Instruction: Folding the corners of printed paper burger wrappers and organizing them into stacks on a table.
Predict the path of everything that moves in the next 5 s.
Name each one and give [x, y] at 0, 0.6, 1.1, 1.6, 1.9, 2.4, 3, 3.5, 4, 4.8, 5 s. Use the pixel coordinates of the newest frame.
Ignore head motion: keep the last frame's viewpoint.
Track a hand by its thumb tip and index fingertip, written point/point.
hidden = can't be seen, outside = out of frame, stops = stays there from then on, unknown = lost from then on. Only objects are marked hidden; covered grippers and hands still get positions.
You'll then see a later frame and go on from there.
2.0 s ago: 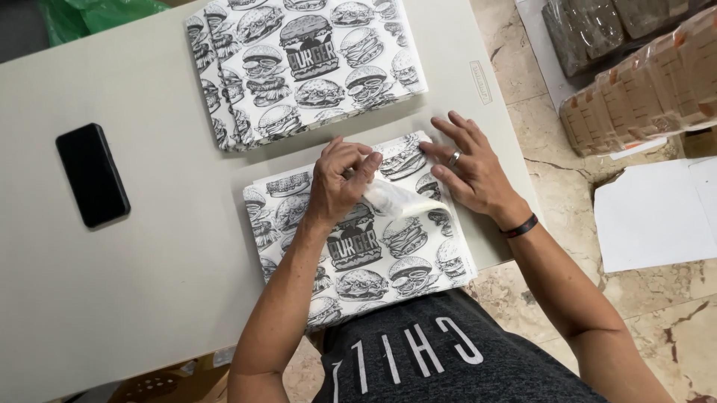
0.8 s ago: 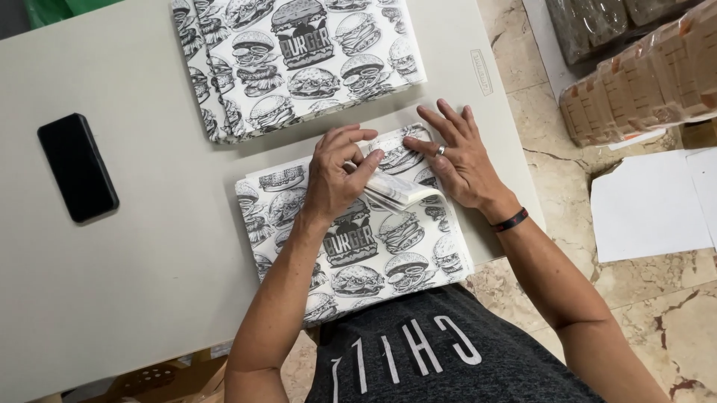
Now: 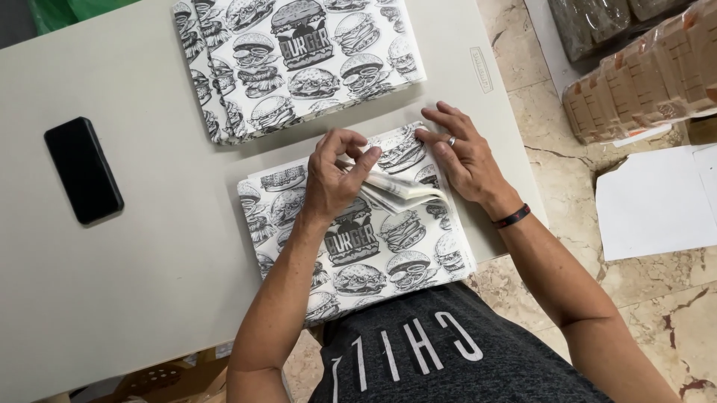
left hand: [378, 152]/[364, 155] [384, 158]/[362, 177] [386, 156]/[369, 178] [382, 159]/[367, 170] [378, 152]/[362, 175] [383, 157]/[364, 174] [381, 157]/[363, 181] [386, 161]/[368, 158] [384, 154]/[365, 176] stops
right hand: [437, 145]/[414, 131] [442, 154]/[415, 131] [434, 148]/[412, 143] [440, 145]/[418, 138] [435, 151]/[413, 148] [422, 161]/[424, 153] [423, 154]/[414, 140] [452, 143]/[420, 135] [429, 159]/[408, 152] [437, 160]/[409, 145] [451, 146]/[419, 134]

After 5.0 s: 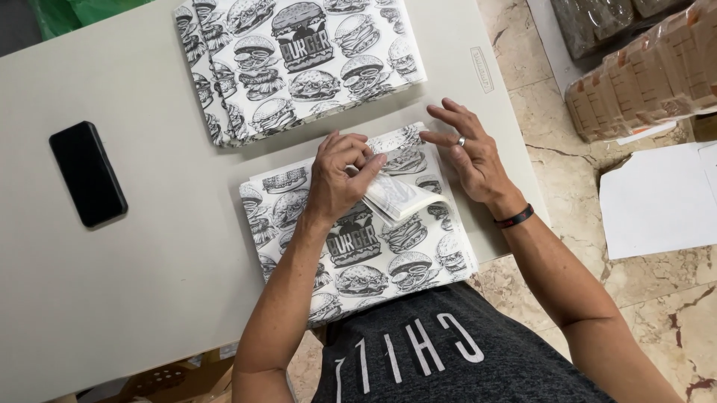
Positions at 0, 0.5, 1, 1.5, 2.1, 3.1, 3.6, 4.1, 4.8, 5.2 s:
bundle of burger-print paper wrappers: [355, 229] [356, 229] [356, 229] [356, 228] [356, 229] [352, 242] [356, 237] [362, 222] [362, 223] [365, 217]
left hand: [386, 158]/[363, 180] [382, 152]/[365, 177] [381, 152]/[365, 172] [382, 154]/[361, 176] [384, 152]/[358, 177] [354, 167]/[352, 124] [287, 241]/[288, 232] [296, 251]/[283, 237] [300, 250]/[287, 248] [292, 244]/[282, 225]
right hand: [452, 146]/[420, 135] [437, 150]/[413, 145] [447, 142]/[420, 139] [442, 150]/[414, 136] [433, 154]/[410, 148] [404, 200]/[402, 207] [430, 191]/[435, 201] [436, 217]/[442, 190] [421, 205]/[422, 214] [437, 197]/[442, 201]

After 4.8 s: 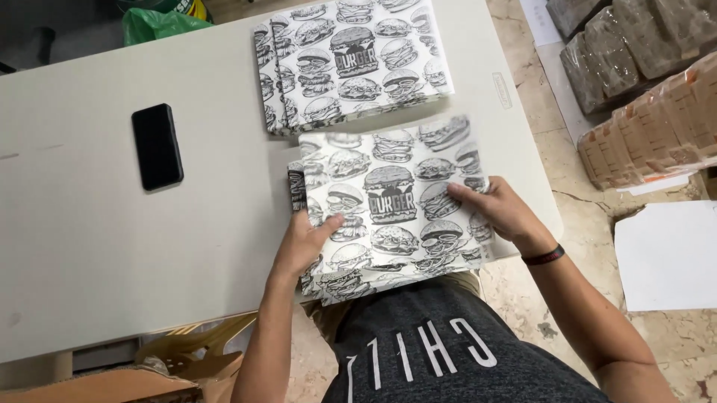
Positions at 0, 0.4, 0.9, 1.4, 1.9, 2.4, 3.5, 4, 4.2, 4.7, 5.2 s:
bundle of burger-print paper wrappers: [391, 199] [393, 197] [333, 48] [329, 57] [331, 56] [333, 62] stops
left hand: [335, 216]/[321, 217] [328, 211]/[317, 201] [262, 73]/[262, 61] [267, 80]/[267, 69] [270, 80]/[270, 70] [275, 87]/[276, 83] [273, 101]/[261, 88] [275, 99]/[264, 84] [274, 100]/[262, 85] [275, 99]/[262, 84] [265, 100]/[240, 78]
right hand: [445, 186]/[444, 198] [458, 185]/[463, 191] [411, 27]/[423, 34] [394, 34]/[405, 44] [394, 30]/[397, 36] [396, 43]/[404, 49] [429, 53]/[430, 41] [423, 55]/[430, 43] [422, 56]/[430, 42] [421, 55]/[428, 42] [456, 53]/[462, 37]

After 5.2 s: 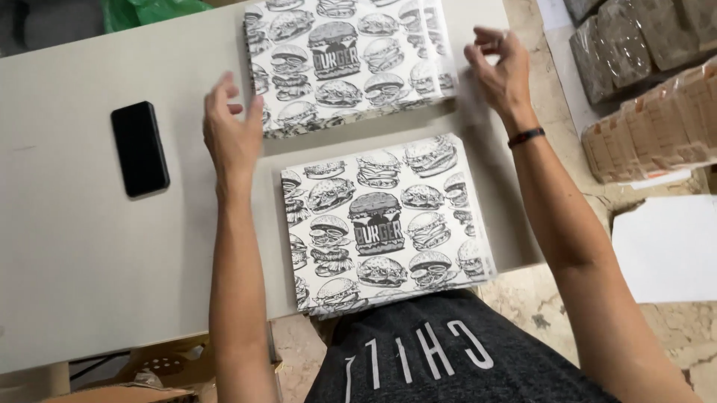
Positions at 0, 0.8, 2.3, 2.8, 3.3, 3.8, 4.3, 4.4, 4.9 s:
left hand: [258, 98]/[229, 73] [332, 268]/[301, 241] [306, 243]/[275, 221] [324, 252]/[294, 232] [417, 148]/[407, 132] [410, 150]/[409, 142] [405, 147]/[404, 144] [409, 147]/[407, 139] [409, 146]/[405, 146]
right hand: [469, 46]/[475, 28] [456, 233]/[480, 192] [480, 200]/[481, 186] [461, 230]/[474, 200] [454, 157]/[452, 133] [448, 167]/[437, 147] [482, 150]/[455, 128] [465, 154]/[448, 141] [453, 175]/[428, 163]

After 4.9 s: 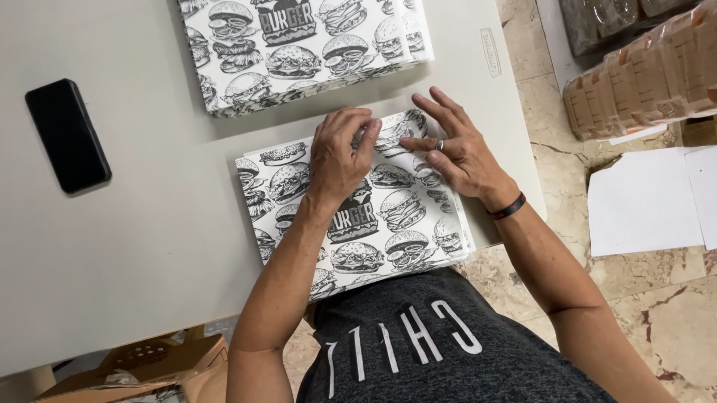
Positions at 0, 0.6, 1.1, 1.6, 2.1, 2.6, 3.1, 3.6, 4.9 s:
left hand: [378, 124]/[375, 122] [348, 123]/[374, 150] [386, 129]/[374, 150] [375, 119]/[370, 154] [359, 122]/[365, 147] [369, 126]/[360, 133] [374, 123]/[361, 151] [370, 123]/[361, 129] [375, 129]/[359, 151]
right hand: [426, 155]/[400, 141] [439, 128]/[422, 110] [449, 131]/[411, 122] [438, 129]/[414, 123] [446, 123]/[419, 115] [454, 119]/[424, 107] [444, 130]/[413, 116] [455, 118]/[427, 102] [455, 124]/[423, 112]

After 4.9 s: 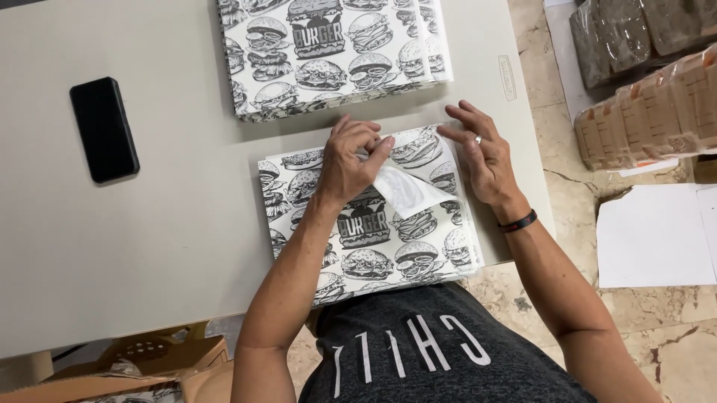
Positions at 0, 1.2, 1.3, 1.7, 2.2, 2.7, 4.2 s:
left hand: [392, 141]/[375, 162] [387, 136]/[375, 164] [393, 142]/[376, 163] [383, 141]/[375, 149] [391, 142]/[374, 164] [380, 136]/[377, 141] [395, 145]/[374, 165]
right hand: [469, 141]/[439, 128] [456, 143]/[433, 139] [453, 146]/[430, 140] [465, 139]/[439, 137] [469, 142]/[436, 131] [469, 135]/[441, 133] [466, 127]/[437, 118]

